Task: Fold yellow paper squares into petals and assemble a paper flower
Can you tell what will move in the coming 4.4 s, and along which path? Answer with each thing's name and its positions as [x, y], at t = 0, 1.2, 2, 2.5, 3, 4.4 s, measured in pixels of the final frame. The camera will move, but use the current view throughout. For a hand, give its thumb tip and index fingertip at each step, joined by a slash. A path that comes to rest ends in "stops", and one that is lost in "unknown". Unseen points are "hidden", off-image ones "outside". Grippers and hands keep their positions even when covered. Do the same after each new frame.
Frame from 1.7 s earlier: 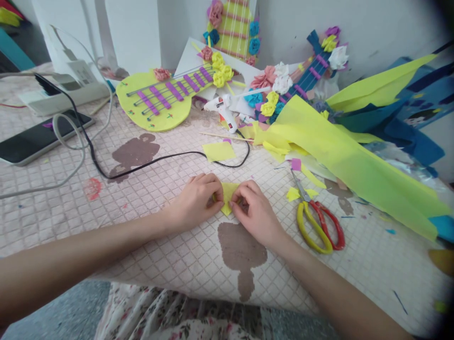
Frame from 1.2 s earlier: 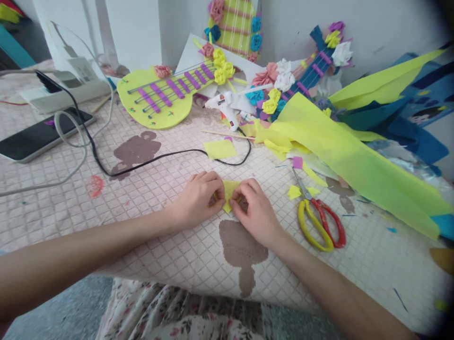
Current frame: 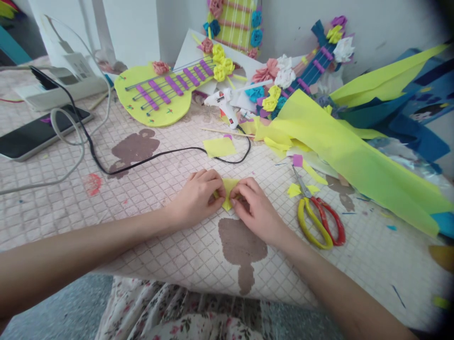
left hand: [220, 197]/[222, 199] [214, 188]/[218, 187] [229, 196]/[226, 200] [220, 199]/[225, 198] [227, 203]/[225, 198] [223, 198]/[227, 197]
right hand: [235, 201]/[231, 201] [229, 205]/[231, 200] [238, 201]/[237, 193] [236, 200]/[237, 200] stops

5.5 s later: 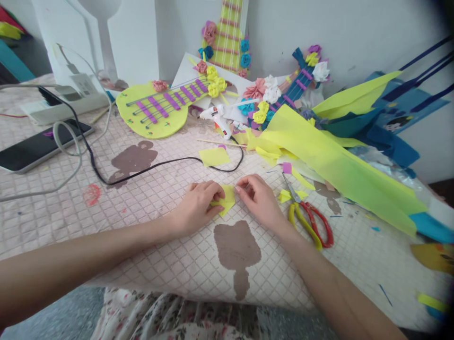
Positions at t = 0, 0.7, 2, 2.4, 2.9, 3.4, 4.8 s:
small yellow paper square: [226, 199] [225, 199] [225, 200] [223, 199] [221, 197] [227, 174] [219, 197]
left hand: [219, 206]/[220, 202] [220, 205]/[221, 202] [221, 202]/[222, 196] [217, 189]/[218, 188] [222, 172]/[220, 171] [224, 185]/[221, 184] [216, 188]/[219, 181]
right hand: [239, 190]/[238, 188] [232, 193]/[234, 187] [224, 212]/[228, 193] [230, 190]/[232, 180] [231, 187]/[232, 188] [243, 175]/[243, 178] [242, 194]/[235, 179]

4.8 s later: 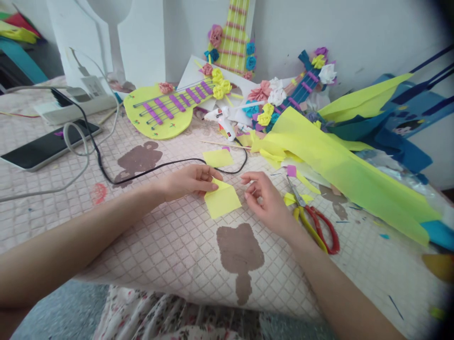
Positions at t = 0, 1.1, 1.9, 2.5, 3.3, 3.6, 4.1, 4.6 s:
left hand: [220, 189]/[223, 183] [215, 205]/[218, 207] [219, 204]/[217, 207] [219, 203]/[219, 205] stops
right hand: [246, 196]/[239, 181] [241, 208]/[236, 206] [235, 207]/[236, 208] [234, 206]/[236, 207] [235, 206]/[235, 207] [235, 206]/[235, 207] [234, 205]/[233, 205] [234, 209]/[230, 205]

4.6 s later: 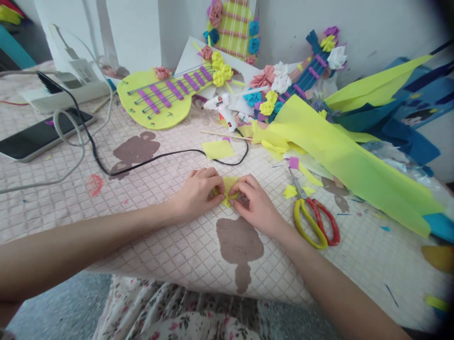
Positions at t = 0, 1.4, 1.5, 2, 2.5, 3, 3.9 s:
left hand: [221, 195]/[220, 195] [220, 194]/[220, 195] [221, 194]/[221, 195] [222, 197]/[220, 196] [224, 204]/[222, 196] [219, 192]/[220, 192] [224, 191]/[220, 191]
right hand: [234, 201]/[230, 197] [235, 197]/[232, 196] [235, 197]/[232, 196] [234, 201]/[230, 197] [232, 205]/[230, 197] [230, 200]/[230, 197] [239, 189]/[240, 187]

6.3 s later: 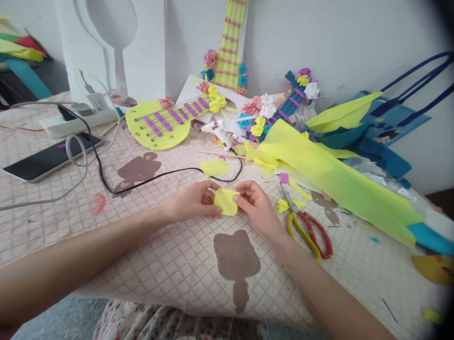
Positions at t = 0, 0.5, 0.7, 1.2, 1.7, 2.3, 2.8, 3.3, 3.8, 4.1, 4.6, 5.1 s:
small yellow paper square: [226, 201] [221, 202] [220, 206] [223, 203] [222, 203] [222, 203] [222, 202] [222, 201] [223, 204] [222, 207] [229, 193] [225, 213]
left hand: [225, 211]/[223, 195] [216, 206]/[218, 190] [215, 215]/[216, 205] [215, 209]/[215, 212] [216, 208]/[214, 211] [216, 207]/[213, 211] [215, 208]/[215, 207] [221, 209]/[219, 211] [217, 201]/[215, 195] [217, 201]/[216, 200] [226, 196]/[221, 196] [228, 202]/[222, 205]
right hand: [236, 196]/[239, 190] [235, 208]/[230, 211] [233, 212]/[230, 217] [233, 212]/[232, 214] [232, 211]/[232, 215] [230, 211]/[231, 214] [232, 211]/[231, 211] [228, 210]/[226, 211] [237, 203]/[235, 200] [237, 199]/[235, 198] [234, 196]/[235, 200] [229, 207]/[229, 207]

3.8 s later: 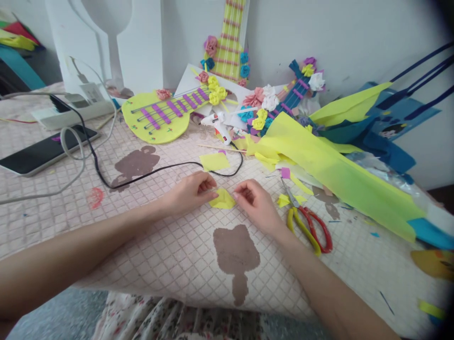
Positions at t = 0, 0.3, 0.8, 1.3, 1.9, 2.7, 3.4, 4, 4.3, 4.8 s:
small yellow paper square: [223, 198] [222, 201] [229, 188] [224, 207] [224, 209] [220, 196] stops
left hand: [217, 195]/[215, 189] [217, 195]/[215, 194] [225, 190]/[220, 191] [227, 196]/[221, 199] [226, 198]/[221, 200] [217, 188]/[214, 191] [215, 204]/[216, 207] [215, 203]/[215, 205] stops
right hand: [236, 197]/[235, 194] [236, 193]/[235, 192] [234, 190]/[235, 194] [229, 201]/[228, 202] [230, 203]/[228, 200] [229, 204]/[226, 204] [232, 208]/[229, 210] stops

